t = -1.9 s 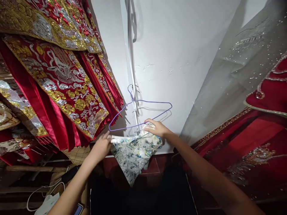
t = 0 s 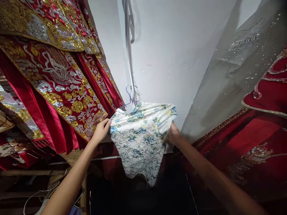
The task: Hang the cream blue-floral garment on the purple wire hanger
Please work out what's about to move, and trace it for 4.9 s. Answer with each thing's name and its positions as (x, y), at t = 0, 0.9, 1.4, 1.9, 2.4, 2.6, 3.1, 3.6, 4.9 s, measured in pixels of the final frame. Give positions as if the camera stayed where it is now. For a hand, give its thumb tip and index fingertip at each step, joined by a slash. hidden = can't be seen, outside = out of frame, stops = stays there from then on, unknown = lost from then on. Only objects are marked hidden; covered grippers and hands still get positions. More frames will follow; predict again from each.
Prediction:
cream blue-floral garment: (141, 137) (135, 164) (129, 165) (139, 135) (139, 141) (138, 144) (135, 144) (132, 142) (135, 137)
purple wire hanger: (137, 109) (124, 141) (126, 147) (134, 104) (136, 117) (135, 117) (135, 112) stops
left hand: (112, 122)/(113, 124) (120, 129)/(121, 131) (127, 126)/(126, 120) (122, 136)/(123, 132) (127, 152)/(123, 145) (124, 152)/(122, 146) (129, 157)/(127, 150) (131, 161)/(128, 153) (143, 165)/(142, 159)

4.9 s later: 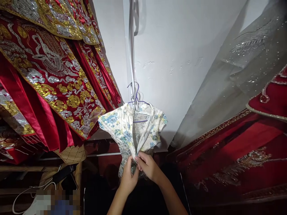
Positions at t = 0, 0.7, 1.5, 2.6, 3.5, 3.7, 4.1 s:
cream blue-floral garment: (134, 136) (136, 137) (138, 135) (140, 165) (131, 152) (130, 158) (139, 148)
purple wire hanger: (137, 111) (137, 111) (137, 111) (137, 111) (137, 111) (137, 111) (148, 113)
left hand: (140, 165)/(139, 158) (138, 162)/(137, 166) (130, 113)/(130, 112) (139, 143)/(140, 144) (116, 150)/(116, 156) (113, 160)/(106, 165) (116, 125)/(115, 127)
right hand: (136, 158)/(139, 165) (143, 116)/(141, 120) (139, 123)/(138, 128) (144, 145)/(136, 148) (142, 124)/(142, 126) (149, 128)/(150, 131) (153, 128)/(155, 132)

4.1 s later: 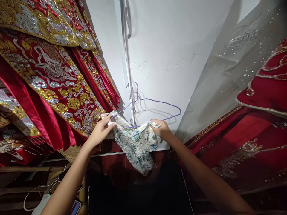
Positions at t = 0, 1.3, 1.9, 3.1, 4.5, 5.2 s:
cream blue-floral garment: (137, 145) (141, 139) (146, 130) (133, 134) (124, 135) (138, 131)
purple wire hanger: (141, 111) (133, 111) (147, 98) (125, 103) (126, 108) (126, 108)
left hand: (114, 124)/(114, 125) (109, 111)/(109, 104) (118, 105)/(119, 98) (117, 121)/(108, 114) (123, 139)/(124, 136) (131, 147)/(133, 147)
right hand: (150, 126)/(153, 129) (168, 113)/(159, 117) (187, 119)/(181, 121) (162, 104)/(158, 107) (132, 141)/(133, 150) (130, 133)/(129, 138)

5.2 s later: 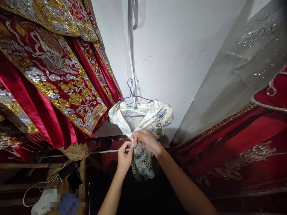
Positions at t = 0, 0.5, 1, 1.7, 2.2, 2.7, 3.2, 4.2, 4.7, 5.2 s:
cream blue-floral garment: (141, 130) (135, 130) (135, 131) (138, 131) (143, 153) (136, 147) (130, 149) (139, 137) (142, 135) (141, 123)
purple wire hanger: (134, 107) (134, 107) (134, 107) (134, 107) (134, 107) (134, 107) (134, 107) (136, 105) (134, 104) (135, 93)
left hand: (134, 146)/(135, 146) (136, 142)/(139, 141) (136, 112)/(138, 109) (110, 132)/(111, 135) (141, 136)/(143, 137) (124, 149)/(123, 154) (105, 140)/(107, 140) (108, 108)/(110, 107) (112, 110)/(115, 106) (104, 102)/(108, 99)
right hand: (133, 132)/(132, 137) (138, 105)/(137, 110) (139, 111)/(138, 117) (138, 138)/(137, 144) (145, 134)/(133, 140) (140, 114)/(138, 107) (144, 123)/(147, 125) (165, 111)/(162, 107) unknown

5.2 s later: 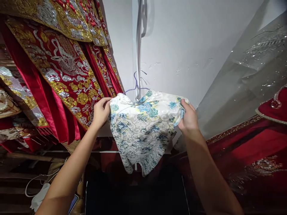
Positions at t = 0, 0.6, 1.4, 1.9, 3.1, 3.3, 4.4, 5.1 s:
cream blue-floral garment: (143, 127) (129, 151) (142, 141) (135, 130) (130, 136) (134, 135) (144, 136) (133, 133)
purple wire hanger: (138, 97) (125, 135) (147, 110) (133, 104) (139, 111) stops
left hand: (109, 103)/(113, 101) (119, 119)/(118, 124) (118, 111)/(120, 103) (127, 122)/(122, 116) (137, 154)/(135, 147) (137, 153)/(137, 154) (141, 117)/(142, 119) (108, 110)/(110, 111)
right hand: (182, 100)/(180, 99) (143, 186)/(132, 160) (178, 111)/(173, 114) (170, 111)/(165, 113) (138, 149)/(138, 155) (137, 151)/(137, 157) (144, 118)/(143, 124) (142, 130)/(143, 138)

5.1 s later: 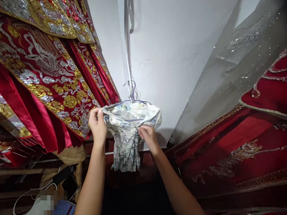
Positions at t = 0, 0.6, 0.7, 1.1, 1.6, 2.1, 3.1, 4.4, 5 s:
cream blue-floral garment: (129, 133) (138, 132) (138, 133) (145, 131) (141, 162) (136, 150) (136, 142) (139, 136) (149, 131)
purple wire hanger: (131, 110) (131, 110) (131, 110) (131, 110) (131, 110) (131, 110) (148, 112) (136, 108) (145, 99)
left hand: (101, 111)/(103, 112) (101, 116)/(102, 117) (102, 122)/(103, 121) (126, 139)/(127, 136) (135, 141)/(136, 143) (127, 158)/(128, 158) (114, 117)/(117, 113) (118, 110)/(119, 106) (112, 106)/(113, 102)
right hand: (138, 129)/(139, 136) (138, 144)/(139, 151) (138, 144)/(139, 151) (148, 142)/(148, 149) (145, 141)/(137, 145) (139, 124)/(136, 117) (154, 130)/(151, 126) (152, 127)/(151, 124) (193, 108)/(188, 107)

